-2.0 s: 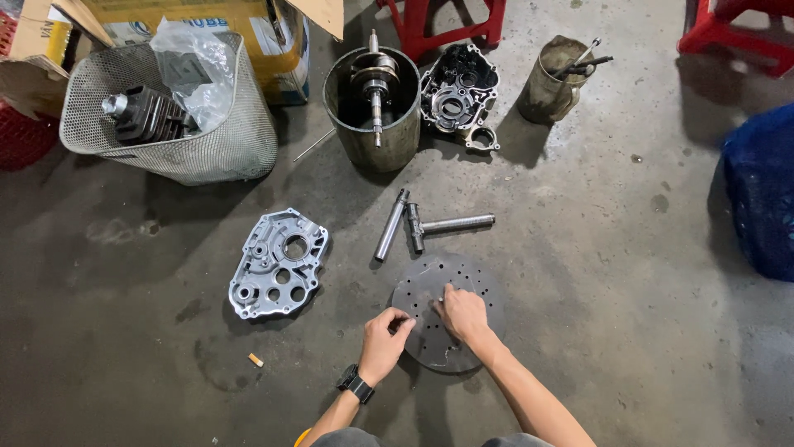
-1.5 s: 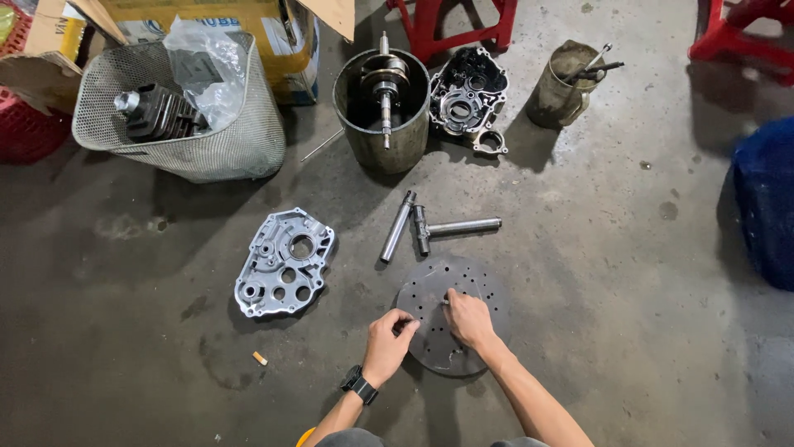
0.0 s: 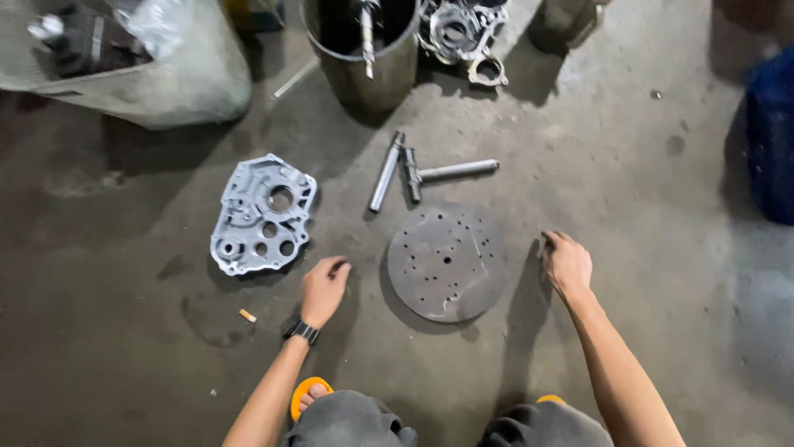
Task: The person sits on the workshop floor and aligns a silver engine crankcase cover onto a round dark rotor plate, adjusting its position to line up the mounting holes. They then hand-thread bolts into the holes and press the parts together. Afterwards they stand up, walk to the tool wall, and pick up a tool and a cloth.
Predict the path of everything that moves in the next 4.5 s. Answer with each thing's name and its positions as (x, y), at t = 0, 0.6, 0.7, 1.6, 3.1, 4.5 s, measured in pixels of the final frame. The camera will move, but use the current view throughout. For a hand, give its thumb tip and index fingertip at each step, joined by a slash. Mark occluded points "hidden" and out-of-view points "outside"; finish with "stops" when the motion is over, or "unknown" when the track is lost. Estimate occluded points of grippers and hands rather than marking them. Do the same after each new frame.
round dark perforated metal plate: (447, 262) (448, 271) (451, 271) (447, 282) (437, 271) (453, 268)
left hand: (345, 265)/(342, 257) (389, 284)/(385, 292) (401, 308)/(399, 316) (387, 296)/(387, 299) (402, 316)/(397, 309) (246, 232)/(231, 234)
right hand: (547, 246)/(544, 233) (495, 280)/(505, 271) (499, 251)/(503, 242) (505, 278)/(510, 277) (491, 251)/(497, 251) (484, 340)/(485, 345)

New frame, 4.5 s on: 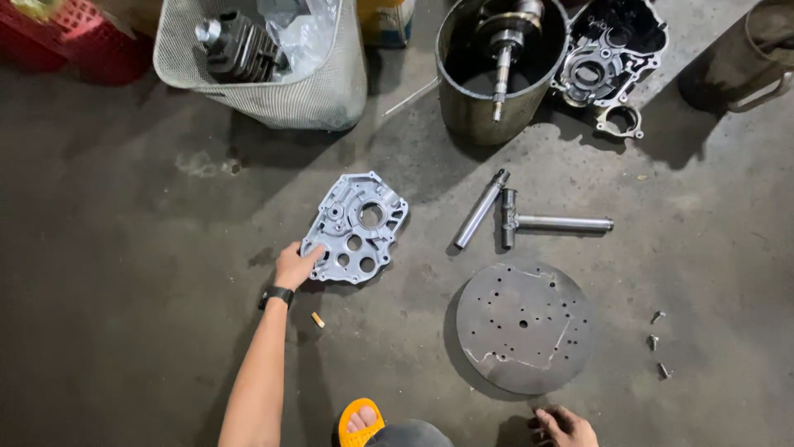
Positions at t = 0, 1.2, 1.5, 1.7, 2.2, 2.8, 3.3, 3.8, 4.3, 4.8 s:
clean silver crankcase cover: (355, 228) (362, 224) (425, 292) (500, 361) (497, 341) (494, 322) (494, 312) (495, 302) (475, 283) (470, 285)
left hand: (319, 246)/(305, 245) (308, 221)/(295, 204) (351, 250)/(367, 217) (416, 304)/(438, 261) (441, 305)/(452, 268) (439, 303)/(453, 269) (441, 296)/(452, 264) (439, 287)/(420, 243) (413, 271)/(413, 274) (410, 265)/(410, 274)
right hand: (540, 412)/(540, 417) (521, 408)/(517, 406) (511, 385)/(505, 381) (525, 371)/(526, 355) (532, 357)/(543, 343) (527, 368)/(535, 353) (528, 353)/(537, 342) (546, 357)/(554, 346) (544, 355)/(541, 340) (562, 353)/(558, 334)

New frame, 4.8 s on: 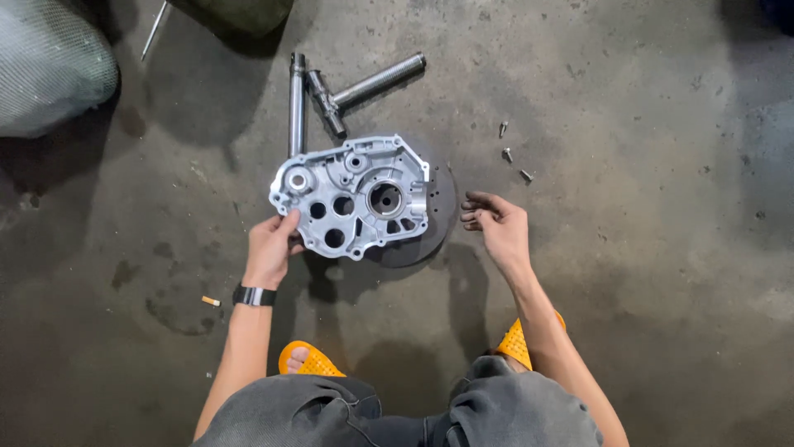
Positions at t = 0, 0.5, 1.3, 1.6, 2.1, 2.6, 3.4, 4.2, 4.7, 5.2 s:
round dark perforated metal plate: (432, 211) (432, 211) (432, 211) (432, 211) (432, 211) (432, 211) (432, 211) (432, 211) (452, 185) (460, 178)
clean silver crankcase cover: (351, 199) (352, 198) (356, 187) (355, 189) (341, 200) (347, 200) (349, 198) (369, 181) (367, 188) (380, 183)
small silver bolt: (507, 155) (507, 155) (507, 155) (507, 155) (507, 155) (507, 155) (507, 155) (493, 151) (472, 156) (460, 152)
left hand: (294, 212)/(303, 220) (295, 208)/(303, 216) (295, 205)/(301, 208) (290, 203)/(286, 190) (278, 227)/(275, 214) (283, 228)/(282, 217) (286, 221)/(285, 211) (293, 183)/(255, 141) (417, 164)/(439, 125) (422, 145)/(445, 120)
right hand: (480, 211)/(469, 196) (481, 223)/(469, 208) (421, 178)/(435, 168) (422, 183)/(433, 167) (410, 188)/(420, 170) (413, 186)/(421, 171) (415, 187)/(423, 172) (492, 154)/(493, 151) (475, 146)/(478, 152) (457, 154)/(453, 156)

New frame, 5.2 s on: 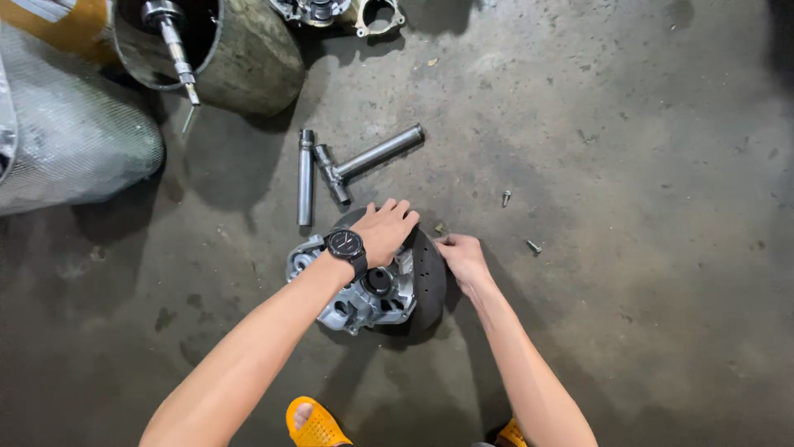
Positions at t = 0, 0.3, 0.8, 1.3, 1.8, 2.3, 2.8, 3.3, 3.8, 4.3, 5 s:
round dark perforated metal plate: (426, 276) (424, 273) (425, 259) (427, 256) (424, 256) stops
clean silver crankcase cover: (354, 283) (351, 279) (360, 265) (367, 258) (370, 253) (374, 249) (367, 248) stops
left hand: (389, 247)/(407, 223) (384, 242)/(410, 220) (380, 237)/(412, 206) (381, 233)/(411, 202) (389, 228)/(402, 218) (394, 231)/(402, 220) (382, 234)/(395, 222) (394, 235)/(402, 222) stops
right hand: (432, 244)/(429, 245) (427, 234)/(424, 235) (425, 231)/(420, 230) (420, 220)/(418, 218) (424, 220)/(421, 222) (423, 219)/(422, 221) (426, 224)/(425, 226) (423, 226)/(428, 228) (424, 227)/(427, 229) (422, 226)/(424, 228) (424, 224)/(419, 227)

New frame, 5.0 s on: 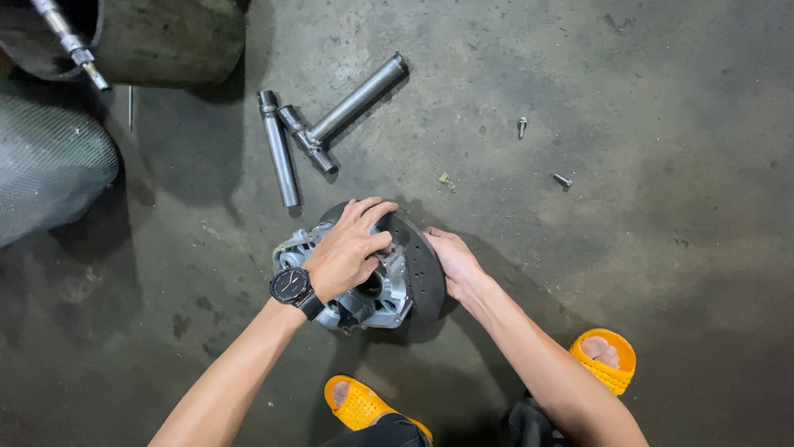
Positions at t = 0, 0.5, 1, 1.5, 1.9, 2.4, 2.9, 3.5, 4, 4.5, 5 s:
round dark perforated metal plate: (422, 271) (421, 271) (420, 272) (422, 270) (425, 271) (425, 262) (426, 264) (427, 263) (429, 269) (429, 281) (447, 287)
clean silver crankcase cover: (347, 281) (349, 282) (343, 281) (344, 279) (345, 280) (343, 274) (345, 274) (347, 273) (349, 277) (343, 292) (352, 321)
left hand: (371, 259)/(378, 249) (365, 260)/(377, 249) (367, 259)/(379, 248) (370, 261)/(380, 252) (376, 261)/(385, 252) (375, 270)/(381, 265) (381, 266)/(385, 260) (383, 264)/(386, 258) (386, 265)/(391, 259) (388, 277)/(391, 270) (416, 302)/(418, 300)
right hand: (415, 233)/(410, 238) (415, 244)/(407, 242) (415, 243)/(401, 240) (415, 240)/(400, 241) (413, 250)/(402, 250) (419, 244)/(407, 244) (418, 247)/(405, 246) (419, 247)/(404, 244) (420, 252)/(408, 248) (425, 256)/(410, 262) (462, 278)/(456, 280)

